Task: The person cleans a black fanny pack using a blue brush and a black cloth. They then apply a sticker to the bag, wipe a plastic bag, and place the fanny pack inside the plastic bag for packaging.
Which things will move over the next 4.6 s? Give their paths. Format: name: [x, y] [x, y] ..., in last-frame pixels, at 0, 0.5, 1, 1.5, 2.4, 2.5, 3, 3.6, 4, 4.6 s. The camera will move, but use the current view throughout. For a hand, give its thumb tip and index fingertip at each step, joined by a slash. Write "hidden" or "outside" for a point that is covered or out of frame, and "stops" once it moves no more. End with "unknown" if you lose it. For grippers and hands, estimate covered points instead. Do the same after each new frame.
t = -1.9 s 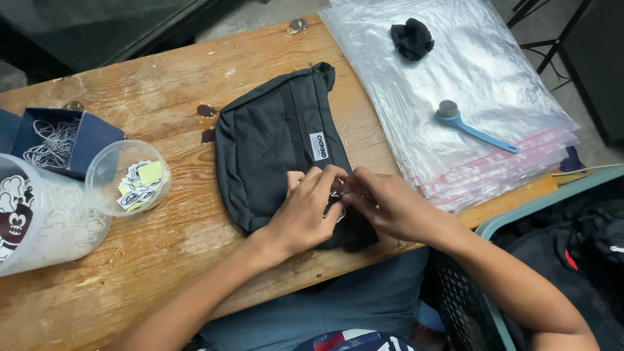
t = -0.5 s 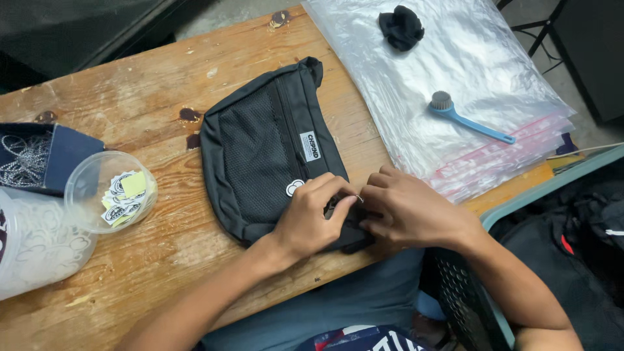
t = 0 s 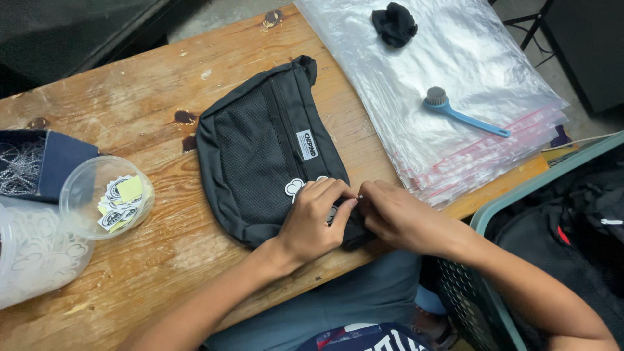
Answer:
right hand: [367, 222]/[362, 205] [372, 201]/[364, 195] [372, 197]/[369, 189] [375, 196]/[370, 190] [374, 197]/[369, 190] [374, 196]/[369, 188] [372, 198]/[369, 188] [370, 200]/[368, 190] [369, 197]/[369, 188] [363, 197]/[375, 184]

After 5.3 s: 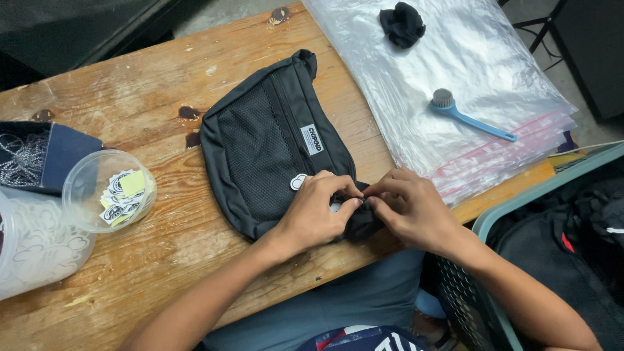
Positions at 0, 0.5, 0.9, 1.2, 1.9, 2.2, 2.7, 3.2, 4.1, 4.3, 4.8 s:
skull-shaped tag with ball chain: [313, 191] [314, 191] [313, 192] [338, 197] stops
left hand: [357, 202]/[359, 198] [357, 203]/[358, 200] [361, 188]/[354, 193] [360, 185]/[362, 184] [353, 196]/[344, 195] [352, 191]/[350, 186] [354, 189]/[358, 187] [357, 195]/[360, 193] [355, 192]/[357, 192] [355, 194]/[356, 194] [357, 196]/[357, 194]
right hand: [371, 200]/[365, 195] [368, 205]/[368, 204] [368, 208]/[373, 207] [373, 199]/[376, 198] [363, 191]/[363, 188] [359, 186]/[359, 184] [368, 190]/[365, 175] [364, 190]/[359, 182] [364, 194]/[356, 189] stops

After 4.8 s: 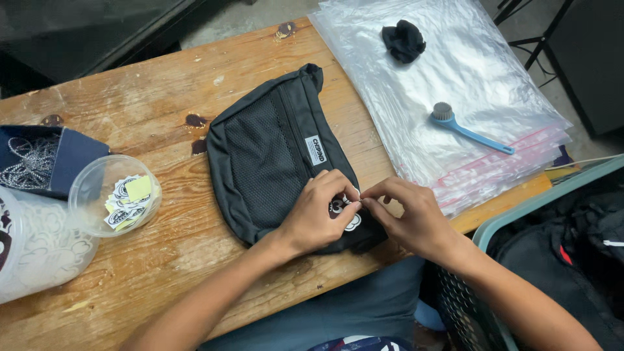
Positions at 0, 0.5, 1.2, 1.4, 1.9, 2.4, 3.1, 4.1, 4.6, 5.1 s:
right hand: [365, 200]/[362, 196] [362, 205]/[370, 202] [364, 200]/[370, 204] [367, 201]/[370, 203] [369, 203]/[374, 202] [366, 206]/[372, 211] [372, 200]/[372, 210] [374, 199]/[368, 207] [372, 202]/[372, 203] [370, 198]/[369, 201]

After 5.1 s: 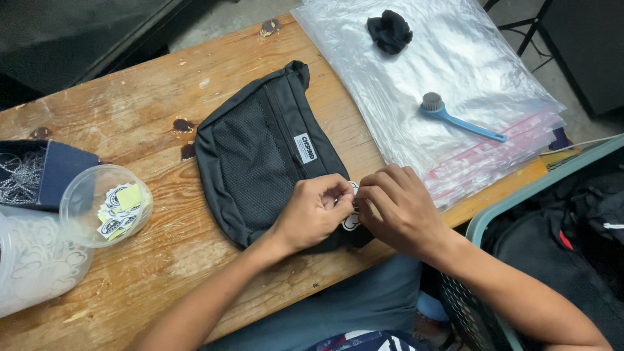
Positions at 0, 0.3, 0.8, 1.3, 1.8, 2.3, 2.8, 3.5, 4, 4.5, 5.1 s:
black fanny pack: [272, 156] [272, 156] [271, 156] [271, 156] [272, 155] [271, 155] [271, 155] [272, 165] [258, 159] [315, 174] [321, 201]
skull-shaped tag with ball chain: [338, 205] [338, 204] [339, 205] [339, 206] [340, 205] [337, 199] [333, 203] [305, 208] [239, 226] [238, 227] [257, 179]
left hand: [349, 197]/[351, 203] [350, 197]/[353, 200] [350, 199]/[353, 200] [353, 195]/[358, 197] [355, 191]/[359, 191] [350, 195]/[355, 194] [331, 206]/[332, 199] [323, 274]/[325, 237] [223, 273]/[218, 264] [203, 242]/[194, 232] [227, 164]/[210, 146]
right hand: [362, 194]/[360, 197] [358, 197]/[359, 198] [365, 193]/[366, 194] [365, 195]/[365, 194] [364, 192]/[362, 189] [363, 200]/[364, 200] [346, 226]/[345, 180] [290, 155]/[295, 134] [273, 117]/[298, 95] [355, 157]/[392, 168] [366, 268]/[379, 279]

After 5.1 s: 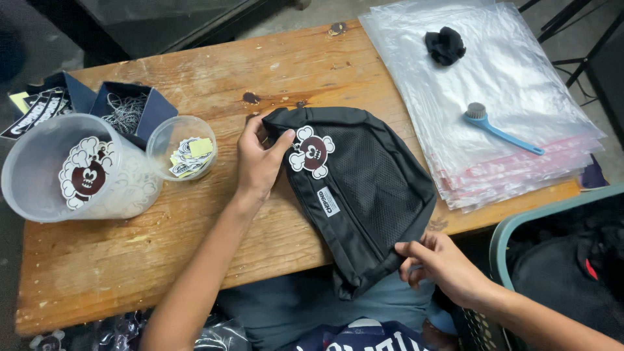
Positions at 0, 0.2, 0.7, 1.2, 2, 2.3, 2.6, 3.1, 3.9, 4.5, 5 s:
black fanny pack: [356, 190] [394, 210] [570, 332] [541, 327] [541, 327] [541, 327] [541, 327] hidden hidden hidden hidden
skull-shaped tag with ball chain: [311, 152] [354, 153] [559, 270] [497, 290] [497, 290] [497, 290] [497, 290] hidden hidden hidden hidden
blue brush: [497, 132] [497, 132] [497, 132] [497, 132] [488, 124] [510, 116] [492, 114] stops
crumpled black cloth: [445, 46] [445, 46] [445, 46] [445, 46] [445, 46] [437, 54] [364, 83] [307, 103] [283, 176] [272, 212] [280, 179]
clear plastic zip bag: hidden hidden hidden hidden [469, 92] [472, 99] [385, 129] [333, 144] [319, 138] stops
left hand: [293, 131]/[280, 114] [341, 123]/[330, 101] [569, 254]/[602, 227] [499, 184]/[515, 178] [462, 156]/[468, 156] [429, 158]/[425, 159] [343, 184]/[339, 180] [275, 189]/[294, 187] [275, 166]/[274, 138] [263, 166]/[274, 137] [291, 217]/[258, 141]
right hand: [396, 248]/[407, 259] [445, 275]/[454, 282] outside [611, 283]/outside [509, 139]/[509, 134] [526, 129]/[529, 129] [514, 133]/[514, 131] [348, 163]/[344, 140] [292, 192]/[289, 185] [286, 222]/[273, 221] [290, 187]/[278, 178]

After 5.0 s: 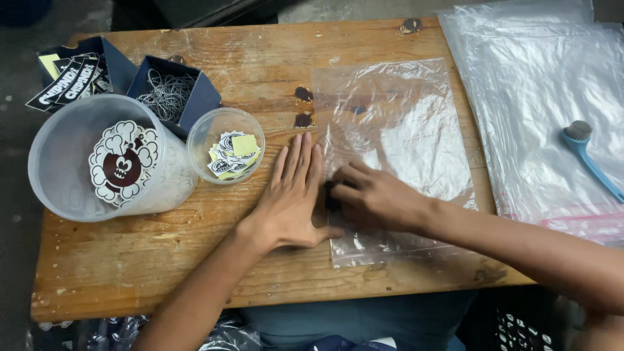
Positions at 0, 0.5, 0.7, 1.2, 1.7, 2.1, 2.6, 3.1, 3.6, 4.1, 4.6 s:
crumpled black cloth: [334, 195] [332, 60] [331, 205] [386, 35] [409, 61] [347, 213] [353, 200] [409, 174] [431, 210] [384, 208] [346, 228]
left hand: [342, 241]/[318, 149] [341, 226]/[320, 143] [328, 237]/[321, 148] [339, 236]/[329, 149] [339, 232]/[337, 148] [340, 244]/[345, 163] [337, 244]/[347, 164] [352, 252]/[373, 182] [357, 260]/[374, 192] [340, 198]/[368, 173] [334, 230]/[331, 154]
right hand: [344, 205]/[333, 194] [334, 58]/[330, 52] [342, 218]/[341, 215] [395, 40]/[395, 29] [425, 58]/[418, 58] [358, 244]/[358, 221] [375, 206]/[366, 200] [422, 188]/[423, 178] [444, 232]/[445, 224] [403, 221]/[398, 212] [362, 233]/[347, 225]

